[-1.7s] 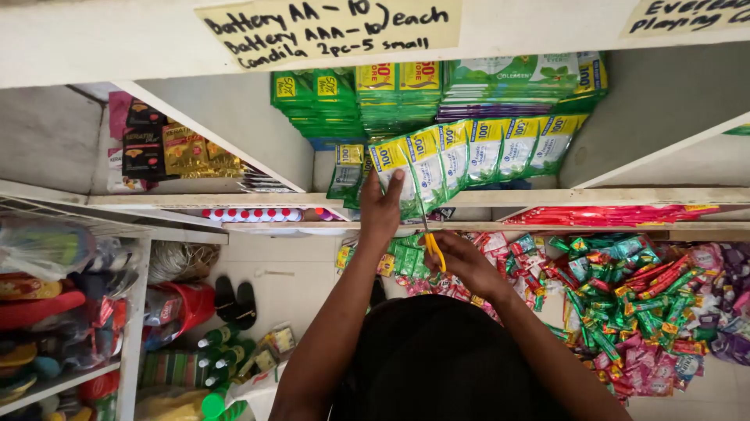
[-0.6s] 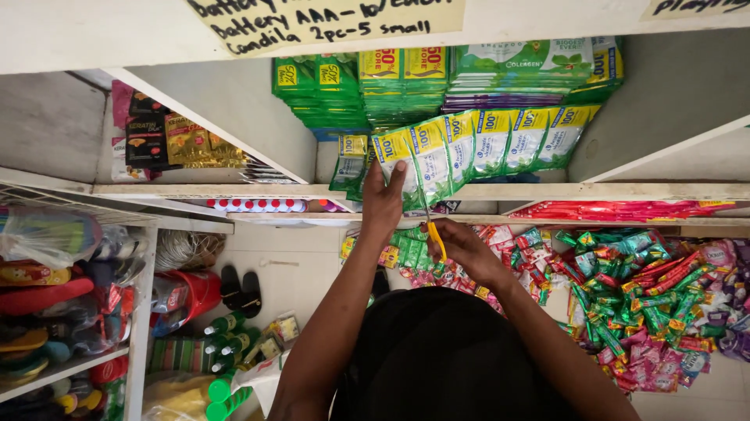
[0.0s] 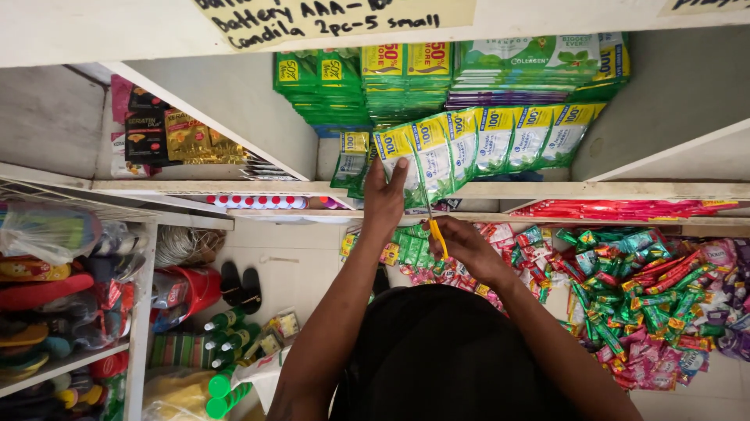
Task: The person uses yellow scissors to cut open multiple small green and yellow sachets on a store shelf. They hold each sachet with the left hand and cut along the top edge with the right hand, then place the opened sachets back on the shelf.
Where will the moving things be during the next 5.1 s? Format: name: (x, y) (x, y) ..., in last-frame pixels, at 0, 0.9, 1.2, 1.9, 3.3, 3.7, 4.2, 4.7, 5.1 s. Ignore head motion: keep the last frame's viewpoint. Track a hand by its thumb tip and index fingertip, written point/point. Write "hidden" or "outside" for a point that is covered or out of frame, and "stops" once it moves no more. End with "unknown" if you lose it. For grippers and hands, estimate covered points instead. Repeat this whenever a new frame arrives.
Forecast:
left hand: (407, 160)/(406, 156) (405, 158)/(404, 154) (407, 157)/(405, 157) (402, 161)/(402, 161) (403, 161)/(402, 162) (404, 162)/(403, 162) (406, 165)/(403, 166) (405, 166)/(404, 168) (407, 168)/(404, 172)
right hand: (438, 245)/(425, 231) (438, 245)/(427, 230) (436, 248)/(427, 231) (435, 239)/(429, 221) (431, 234)/(432, 217) (433, 233)/(435, 217) (434, 228)/(436, 214) (434, 230)/(438, 217) (434, 230)/(441, 217)

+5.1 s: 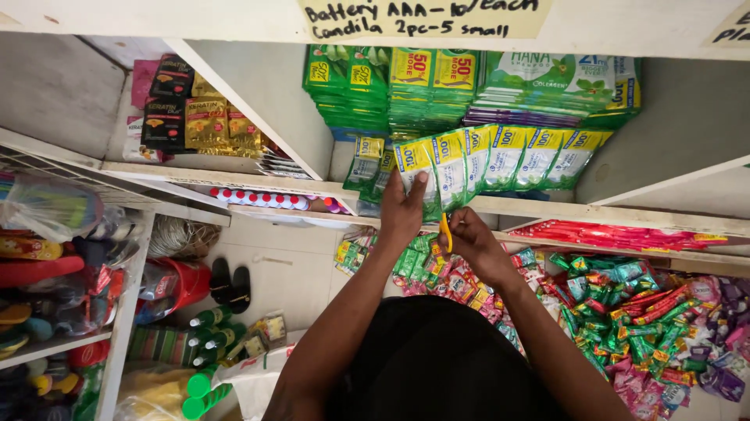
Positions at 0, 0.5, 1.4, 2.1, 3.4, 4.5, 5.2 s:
yellow-handled scissors: (444, 222) (446, 218) (446, 214) (445, 215) (448, 211) (447, 207) (446, 205)
right hand: (446, 237)/(453, 225) (448, 232)/(454, 221) (446, 226)/(452, 215) (448, 229)/(456, 218) (450, 227)/(460, 216) (451, 223)/(458, 212) (449, 219)/(457, 209)

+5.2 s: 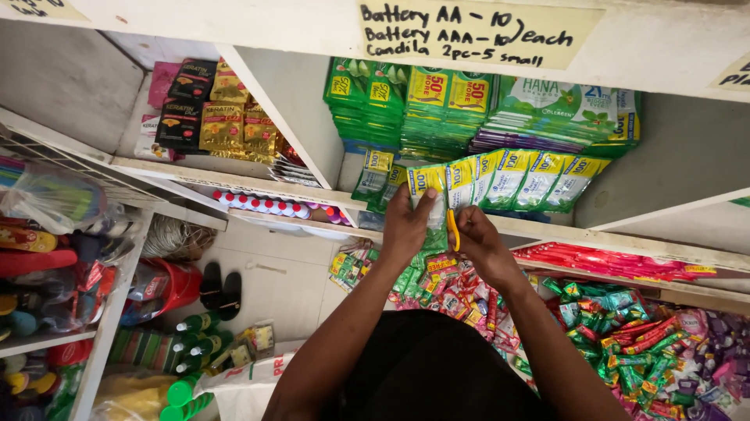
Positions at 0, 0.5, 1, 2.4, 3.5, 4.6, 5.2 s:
yellow-handled scissors: (451, 220) (450, 220) (451, 217) (449, 211) (447, 210) (448, 207) (467, 250)
small green and yellow sachet bunch: (429, 200) (426, 200) (427, 202) (425, 204) (423, 208) (407, 201) (375, 171)
left hand: (435, 188)/(432, 195) (433, 188)/(430, 196) (435, 190)/(432, 199) (431, 193)/(428, 201) (433, 197)/(429, 205) (414, 191)/(409, 186) (382, 190)/(365, 160)
right hand: (454, 234)/(462, 225) (453, 235)/(461, 226) (453, 229)/(462, 221) (449, 226)/(459, 216) (447, 226)/(458, 214) (451, 222)/(461, 214) (467, 271)/(478, 265)

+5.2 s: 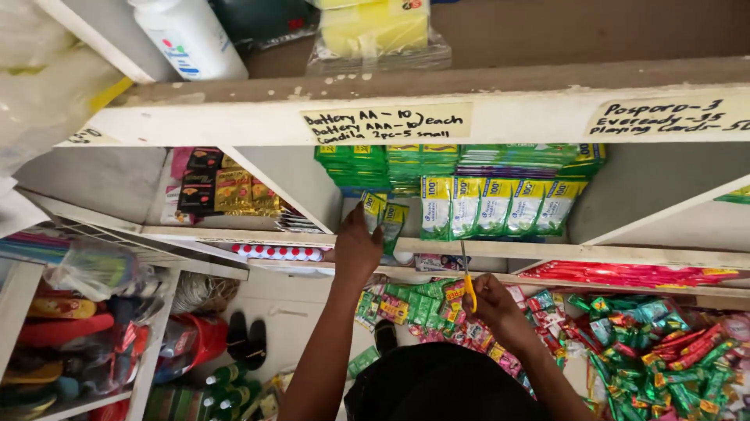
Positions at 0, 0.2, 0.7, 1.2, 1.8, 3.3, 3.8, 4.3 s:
yellow-handled scissors: (468, 281) (473, 292) (480, 306) (471, 320) (458, 298) (460, 310) stops
strip of green and yellow sachets: (497, 207) (497, 207) (505, 214) (480, 215) (468, 212) (476, 239) stops
left hand: (381, 230)/(363, 204) (387, 223)/(373, 201) (457, 223)/(451, 218) (433, 229)/(431, 224) (424, 222)/(422, 221) (433, 240)/(429, 232) stops
right hand: (470, 302)/(480, 295) (474, 312)/(480, 304) (477, 326)/(489, 322) (473, 341)/(479, 328) (464, 320)/(464, 305) (467, 329)/(464, 316) (465, 328)/(447, 304) (463, 331)/(447, 313)

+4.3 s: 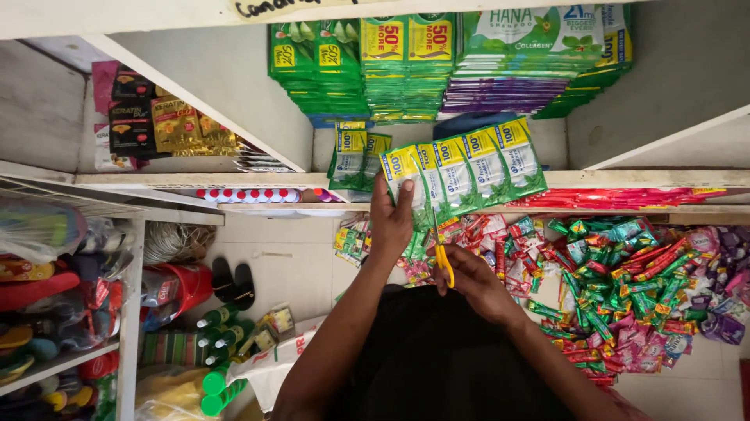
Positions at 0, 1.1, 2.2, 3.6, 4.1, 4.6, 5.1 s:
left hand: (412, 179)/(407, 170) (414, 181)/(409, 177) (416, 182)/(411, 176) (416, 183)/(411, 177) (420, 187)/(412, 180) stops
right hand: (446, 273)/(429, 255) (445, 266)/(443, 249) (446, 269)/(455, 259) (444, 262)/(454, 253) stops

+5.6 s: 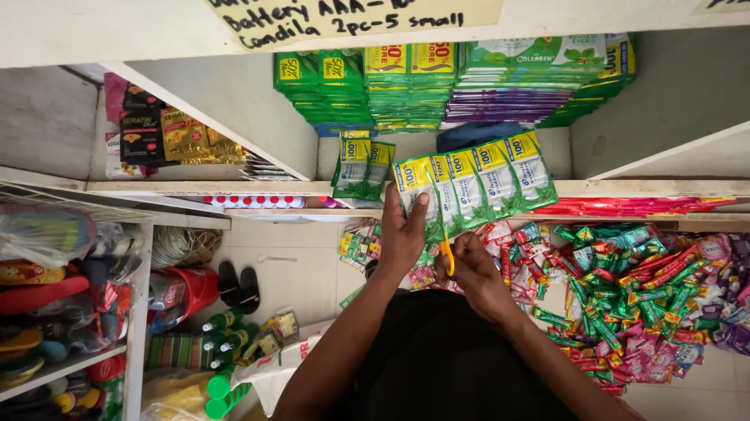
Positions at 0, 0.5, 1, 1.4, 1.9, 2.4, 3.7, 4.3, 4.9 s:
yellow-handled scissors: (446, 246) (448, 242) (449, 238) (448, 235) (448, 234) (451, 234) (446, 231) (460, 206) (450, 213)
strip of green and yellow sachets: (473, 185) (475, 187) (477, 186) (477, 186) (475, 184) (478, 185) (477, 186) (487, 173) (486, 177)
left hand: (427, 197)/(419, 185) (428, 196)/(420, 184) (428, 198)/(423, 187) (431, 198)/(425, 187) (429, 196)/(426, 188) (431, 197)/(427, 190) (427, 197)/(423, 188) (438, 171)/(430, 158) (430, 176)/(423, 169)
right hand: (450, 259)/(459, 252) (451, 256)/(461, 251) (451, 254)/(461, 248) (452, 248)/(462, 242) (450, 248)/(459, 241) (456, 247)/(459, 242) (449, 246)/(442, 224) (464, 221)/(452, 200) (454, 228)/(441, 209)

